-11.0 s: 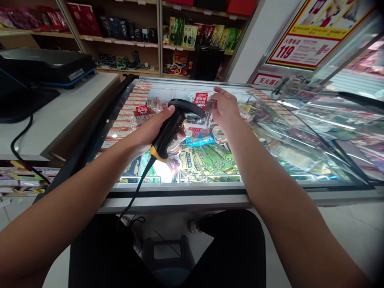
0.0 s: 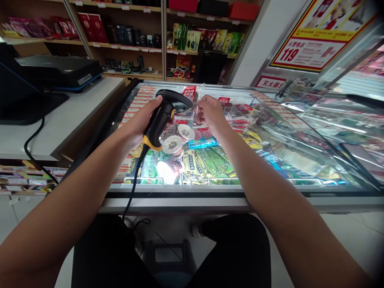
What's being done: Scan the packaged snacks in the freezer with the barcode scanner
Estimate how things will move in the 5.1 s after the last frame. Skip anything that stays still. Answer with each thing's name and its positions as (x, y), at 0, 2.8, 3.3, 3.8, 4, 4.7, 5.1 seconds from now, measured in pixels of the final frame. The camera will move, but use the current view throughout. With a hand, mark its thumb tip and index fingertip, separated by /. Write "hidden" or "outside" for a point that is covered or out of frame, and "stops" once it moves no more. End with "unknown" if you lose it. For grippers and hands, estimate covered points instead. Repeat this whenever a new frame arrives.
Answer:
black and yellow barcode scanner: (160, 118) hidden (220, 79) (184, 118) (181, 122) (199, 104) (266, 93)
clear snack packet with red label: (188, 103) (205, 114) (192, 100) (139, 93) (137, 95) (140, 107) (140, 121)
left hand: (163, 94)/(172, 110) (168, 109)/(173, 123) (174, 114)/(169, 111) (143, 93)/(142, 97) (138, 92)/(138, 96) (141, 107)/(130, 98) (165, 120)/(158, 108)

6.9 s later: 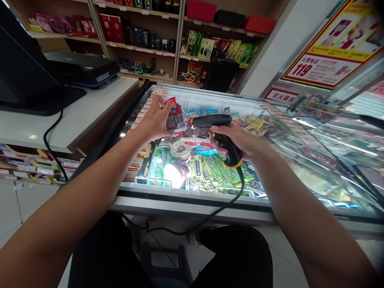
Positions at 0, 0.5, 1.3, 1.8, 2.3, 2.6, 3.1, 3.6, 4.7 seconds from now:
black and yellow barcode scanner: (222, 138) (220, 140) (226, 133) (224, 137) (214, 143) (213, 144) (220, 137) (216, 144) (230, 130)
clear snack packet with red label: (176, 116) (171, 114) (151, 118) (146, 118) (146, 118) (146, 118) hidden hidden hidden
clear snack packet with red label: (193, 134) (193, 134) (193, 134) (194, 133) (176, 131) (176, 132) (162, 127) (139, 120) (139, 120)
left hand: (175, 136)/(176, 107) (170, 134)/(170, 105) (163, 128)/(162, 121) (193, 142)/(192, 125) (186, 139)/(172, 123) (186, 142)/(173, 123) (172, 135)/(160, 117) (185, 142)/(182, 128) (186, 137)/(185, 123)
right hand: (210, 128)/(213, 134) (207, 130)/(212, 137) (212, 125)/(214, 130) (209, 130)/(211, 133) (205, 126)/(204, 139) (202, 127)/(204, 141) (212, 119)/(207, 128) (206, 125)/(205, 140) (218, 124)/(219, 126)

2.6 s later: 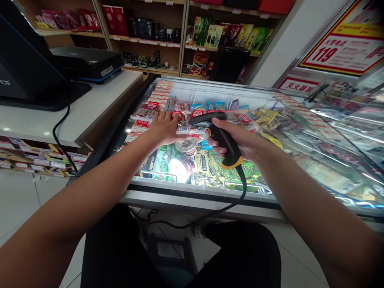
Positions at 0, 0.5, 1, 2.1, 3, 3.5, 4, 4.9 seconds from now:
black and yellow barcode scanner: (221, 137) (229, 129) (224, 136) (240, 121) (236, 122) (229, 127) (235, 121) (237, 125)
clear snack packet with red label: (181, 125) (167, 120) (143, 113) stops
clear snack packet with red label: hidden hidden (189, 122) (186, 117) (189, 104) (183, 99) (153, 105) (154, 110)
left hand: (192, 136)/(178, 116) (178, 129)/(165, 111) (191, 135)/(188, 121) (192, 131)/(190, 116) (181, 107)/(182, 106) (176, 105)/(176, 104) (148, 97)/(147, 97) (198, 146)/(200, 138)
right hand: (210, 118)/(211, 134) (220, 109)/(215, 120) (214, 116)/(213, 133) (226, 115)/(227, 119) (238, 94)/(217, 121) (232, 98)/(211, 124) (241, 91)/(219, 118) (229, 108)/(231, 124)

